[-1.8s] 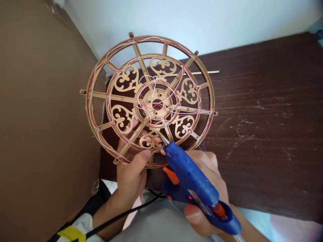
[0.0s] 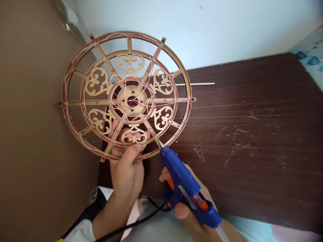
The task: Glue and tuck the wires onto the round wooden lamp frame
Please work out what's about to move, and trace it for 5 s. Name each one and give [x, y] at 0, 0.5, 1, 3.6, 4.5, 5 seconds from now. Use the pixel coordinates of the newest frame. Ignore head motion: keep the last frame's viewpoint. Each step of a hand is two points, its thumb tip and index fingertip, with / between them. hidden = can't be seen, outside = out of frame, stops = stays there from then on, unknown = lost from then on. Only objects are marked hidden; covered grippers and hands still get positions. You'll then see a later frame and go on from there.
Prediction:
round wooden lamp frame with wires: [132, 99] [132, 99] [135, 100] [143, 109] [139, 106] [156, 103]
blue hot glue gun: [184, 184] [175, 182] [175, 184] hidden [182, 165] [182, 165]
left hand: [143, 142]/[116, 123] [143, 141]/[119, 125] [144, 142]/[120, 123] [126, 132]/[127, 123] [111, 139]/[123, 122] [141, 152]/[135, 128]
right hand: [161, 190]/[160, 172] [169, 214]/[159, 183] [172, 214]/[159, 188] unknown

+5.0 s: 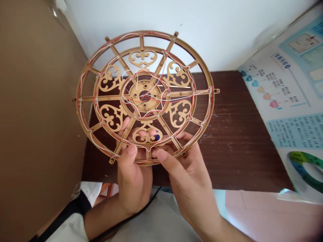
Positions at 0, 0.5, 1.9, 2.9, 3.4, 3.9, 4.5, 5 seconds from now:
round wooden lamp frame with wires: [145, 96] [147, 101] [151, 104] [153, 104] [153, 104] [154, 103] [150, 102] [151, 102]
left hand: [130, 138]/[125, 118] [146, 153]/[124, 126] [152, 153]/[127, 126] [153, 153]/[130, 126] [154, 152]/[133, 127] [157, 150]/[131, 128] [153, 151]/[137, 133] [151, 150]/[136, 133]
right hand: [158, 147]/[173, 137] [160, 150]/[185, 147] [160, 155]/[188, 136] [161, 152]/[182, 148] [161, 152]/[181, 146] [160, 151]/[183, 141] [159, 157]/[188, 133] [159, 153]/[185, 135]

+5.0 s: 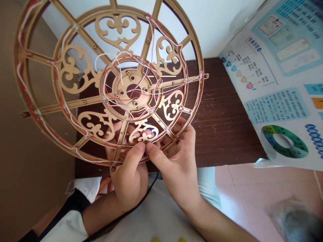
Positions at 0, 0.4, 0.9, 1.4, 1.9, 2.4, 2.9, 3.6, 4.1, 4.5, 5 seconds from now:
round wooden lamp frame with wires: [133, 90] [132, 91] [134, 91] [135, 92] [137, 93] [135, 91] [133, 91] [121, 88] [81, 91] [81, 93] [63, 97]
left hand: [139, 140]/[120, 125] [139, 142]/[118, 121] [141, 145]/[115, 119] [141, 144]/[114, 121] [142, 144]/[117, 124] [140, 146]/[115, 119] [139, 147]/[111, 119] [120, 138]/[103, 110] [77, 132]/[84, 119] [71, 135]/[81, 119] [39, 188]/[63, 153]
right hand: [146, 142]/[171, 121] [148, 142]/[173, 124] [157, 141]/[177, 125] [157, 139]/[175, 128] [158, 140]/[175, 132] [159, 141]/[179, 131] [149, 148]/[174, 129] [179, 158]/[174, 143] [142, 163]/[145, 155] [152, 177]/[149, 175] unknown

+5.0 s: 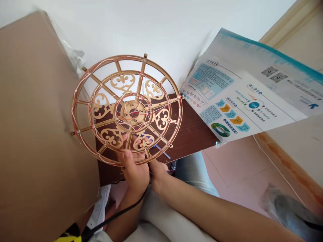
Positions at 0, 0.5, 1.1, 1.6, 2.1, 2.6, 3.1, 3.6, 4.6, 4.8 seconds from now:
round wooden lamp frame with wires: [134, 113] [139, 112] [137, 112] [131, 108] stops
blue hot glue gun: [149, 143] [161, 157] [181, 165] [171, 152] [160, 139] [160, 137] [160, 137] [160, 137] [162, 138] [166, 139]
left hand: [124, 148]/[127, 137] [122, 147]/[132, 134] [141, 138]/[130, 125] [137, 132]/[124, 119] stops

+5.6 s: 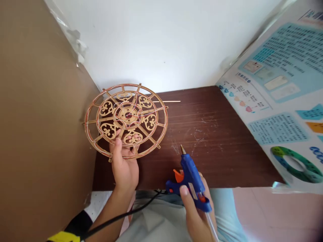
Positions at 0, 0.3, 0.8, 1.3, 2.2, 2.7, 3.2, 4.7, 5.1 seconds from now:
round wooden lamp frame with wires: [128, 116] [123, 117] [127, 117] [135, 118] [153, 116] [146, 115] [147, 120] [133, 116] [137, 114]
blue hot glue gun: [191, 182] [193, 173] [164, 166] stops
left hand: [118, 136]/[121, 131] [108, 141]/[116, 134] [101, 146]/[114, 138] [107, 144]/[121, 136] [130, 163]/[146, 131] [149, 151]/[143, 134] [150, 154]/[143, 141] [136, 149]/[133, 141] [139, 148]/[138, 135]
right hand: [177, 187]/[179, 171] [191, 177]/[193, 173] [205, 158]/[198, 153] [202, 175]/[205, 167] [173, 156]/[162, 153] [161, 160]/[154, 159] [169, 149]/[171, 143] [208, 166]/[212, 173] [201, 168]/[202, 178]

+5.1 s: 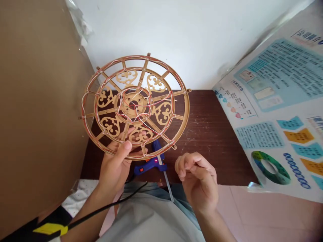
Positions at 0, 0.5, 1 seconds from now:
right hand: [188, 162]/[188, 171] [174, 153]/[168, 160] [171, 164]/[167, 174]

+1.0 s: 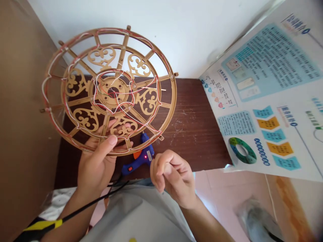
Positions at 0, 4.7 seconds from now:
blue hot glue gun: [144, 155] [139, 161]
right hand: [164, 165]/[159, 176] [125, 182]/[119, 154]

